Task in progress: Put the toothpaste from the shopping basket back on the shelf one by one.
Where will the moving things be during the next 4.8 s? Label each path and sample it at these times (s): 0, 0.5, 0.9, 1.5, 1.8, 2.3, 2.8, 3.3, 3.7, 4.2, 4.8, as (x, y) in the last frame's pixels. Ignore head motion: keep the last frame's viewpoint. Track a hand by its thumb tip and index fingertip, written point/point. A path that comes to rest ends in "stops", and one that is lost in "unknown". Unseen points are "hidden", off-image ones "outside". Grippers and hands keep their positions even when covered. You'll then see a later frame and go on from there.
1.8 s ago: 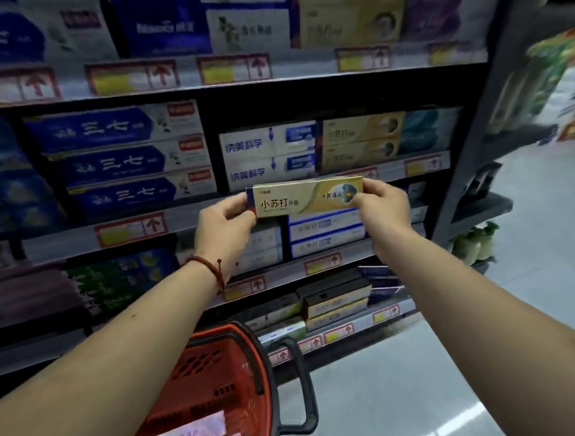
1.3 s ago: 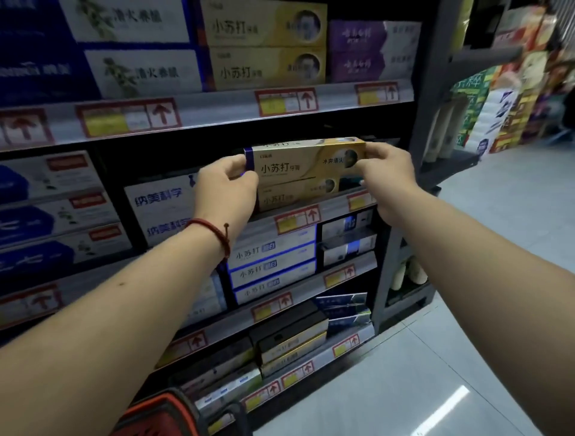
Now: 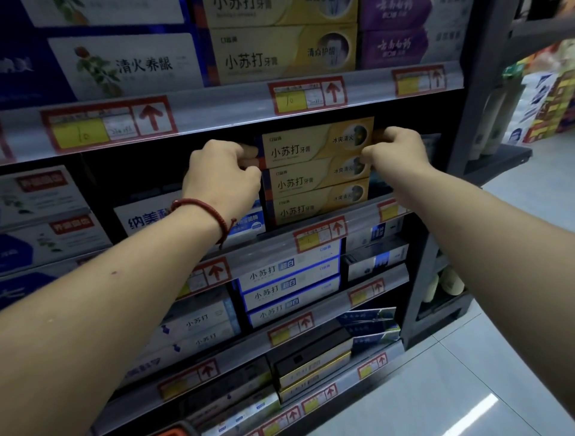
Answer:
left hand: (250, 162)/(254, 154) (238, 174)/(237, 167) (144, 232)/(130, 197) (140, 266)/(133, 238) (93, 320)/(91, 272) outside outside outside outside outside outside
right hand: (363, 153)/(364, 138) (356, 158)/(356, 145) (284, 195)/(288, 171) (247, 227)/(267, 196) (222, 244)/(233, 220) outside outside outside outside outside outside

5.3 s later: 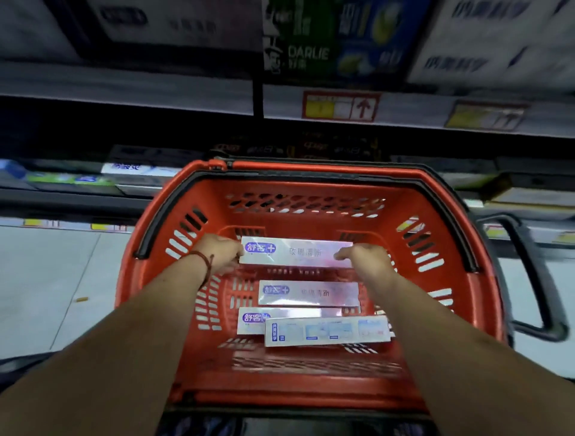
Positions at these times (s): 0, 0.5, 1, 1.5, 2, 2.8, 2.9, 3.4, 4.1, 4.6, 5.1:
pink rose toothpaste box: (296, 253) (285, 184) (219, 108) (154, 38) (174, 54) stops
pink rose toothpaste box: (308, 294) (308, 294) (308, 294) (308, 294) (308, 294) (308, 294) (308, 294) (308, 294) (306, 291) (307, 277) (286, 211)
left hand: (240, 253)/(242, 254) (196, 188)/(200, 189) (100, 119)/(116, 107) (19, 48)/outside (80, 83)/(87, 37) (167, 99)/(153, 59) (191, 120)/(182, 79) (285, 250)/(285, 239) (271, 286)/(260, 285) (265, 272)/(260, 273) (226, 212)/(209, 218)
right hand: (334, 258)/(340, 255) (360, 190)/(367, 172) (292, 128)/(285, 88) (227, 76)/(229, 18) (234, 88)/(261, 47) (220, 90)/(240, 37) (228, 110)/(236, 53) (293, 250)/(302, 215) (337, 291)/(345, 286) (350, 269)/(353, 271) (355, 192)/(362, 200)

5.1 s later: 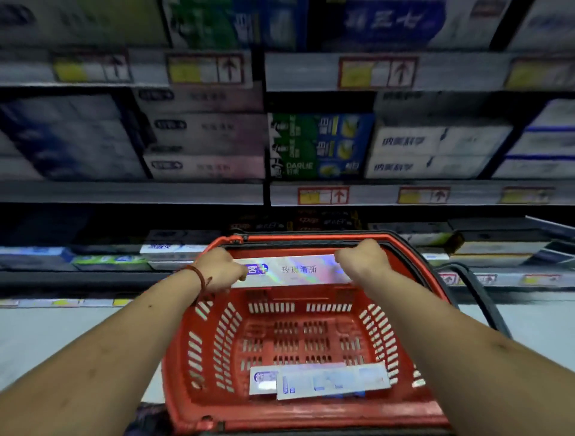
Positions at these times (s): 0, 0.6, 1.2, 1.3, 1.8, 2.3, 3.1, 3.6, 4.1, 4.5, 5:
pink rose toothpaste box: (292, 271) (228, 186) (187, 135) (191, 139) (199, 139) stops
white and blue Namei toothpaste box: (333, 381) (333, 381) (333, 381) (333, 381) (333, 381) (333, 381) (333, 381) (333, 381) (331, 381) (329, 369) (317, 322)
left hand: (247, 275)/(235, 280) (170, 198)/(178, 175) (136, 163)/(126, 130) (141, 165)/(132, 133) (153, 167)/(150, 147) (158, 170)/(154, 157) (211, 200)/(209, 179) (281, 286)/(281, 269) (298, 393)/(298, 363) (293, 385)/(296, 352) (284, 310)/(283, 312)
right hand: (341, 252)/(347, 258) (287, 177)/(293, 176) (238, 153)/(244, 127) (237, 157)/(245, 130) (243, 170)/(249, 145) (242, 175)/(248, 157) (250, 203)/(259, 169) (302, 304)/(306, 272) (374, 393)/(354, 357) (352, 383)/(356, 359) (349, 320)/(355, 319)

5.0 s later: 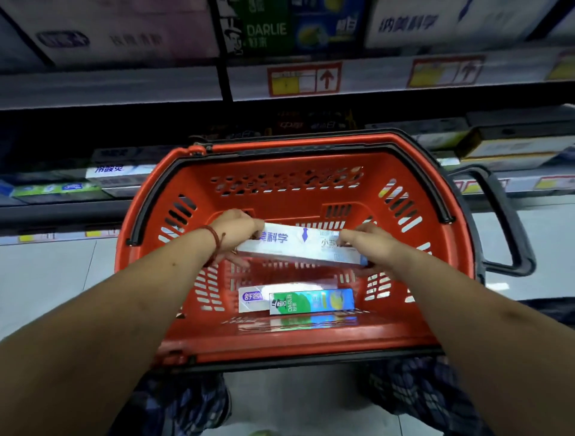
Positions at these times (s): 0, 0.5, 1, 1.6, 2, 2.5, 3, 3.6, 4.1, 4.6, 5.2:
white and blue Namei toothpaste box: (301, 245) (301, 157) (359, 38) outside outside outside outside outside stops
left hand: (263, 234)/(262, 236) (245, 147)/(240, 162) (279, 25)/(275, 29) outside outside outside outside outside outside (350, 97)/(340, 54) (281, 267)/(277, 243)
right hand: (338, 239)/(345, 238) (342, 155)/(371, 154) (413, 53)/(434, 64) outside outside outside outside outside outside (422, 53)/outside (320, 271)/(318, 236)

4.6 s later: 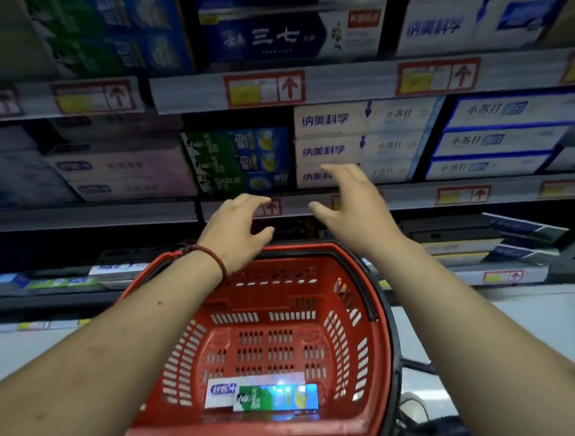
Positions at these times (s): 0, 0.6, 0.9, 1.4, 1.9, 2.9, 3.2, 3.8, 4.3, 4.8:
green and blue Darlie toothpaste box: (276, 397) (276, 397) (276, 397) (271, 389) (252, 312) (213, 137) (211, 120) (220, 117) (226, 116) (226, 116)
left hand: (273, 225)/(268, 197) (237, 358)/(238, 333) (241, 382)/(238, 373) (250, 387)/(238, 392) (206, 328)/(217, 314) (155, 167)/(160, 134) (158, 147)/(150, 112) (178, 151)/(184, 122) (182, 147)/(188, 132) (196, 158)/(189, 135)
right hand: (311, 202)/(323, 164) (269, 362)/(274, 327) (304, 370)/(307, 349) (304, 378)/(307, 375) (304, 306)/(301, 307) (280, 171)/(277, 125) (271, 146)/(257, 107) (265, 141)/(261, 121) (262, 146)/(271, 121) (243, 159)/(253, 129)

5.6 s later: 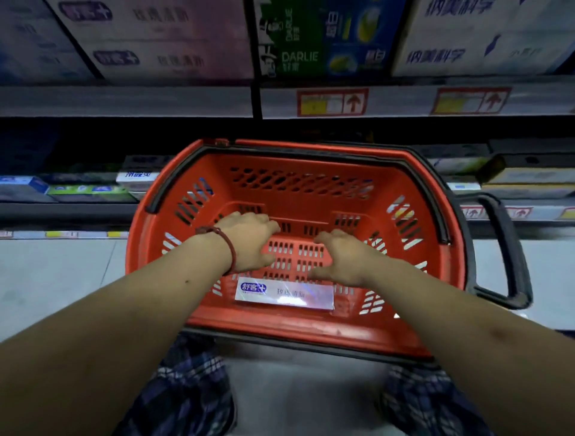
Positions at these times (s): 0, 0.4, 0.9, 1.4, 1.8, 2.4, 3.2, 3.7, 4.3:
pink rose toothpaste box: (285, 293) (285, 293) (305, 278) (299, 259) (280, 229) (163, 41) outside outside outside
left hand: (276, 256)/(277, 228) (286, 273)/(277, 264) (275, 294)/(263, 300) (258, 273)/(253, 282) (233, 218)/(226, 236) (121, 50)/(136, 87) outside outside outside
right hand: (308, 276)/(317, 241) (370, 325)/(362, 280) (333, 305)/(346, 296) (362, 281)/(354, 277) (354, 239)/(354, 232) (327, 95)/(332, 79) outside outside (204, 18)/outside

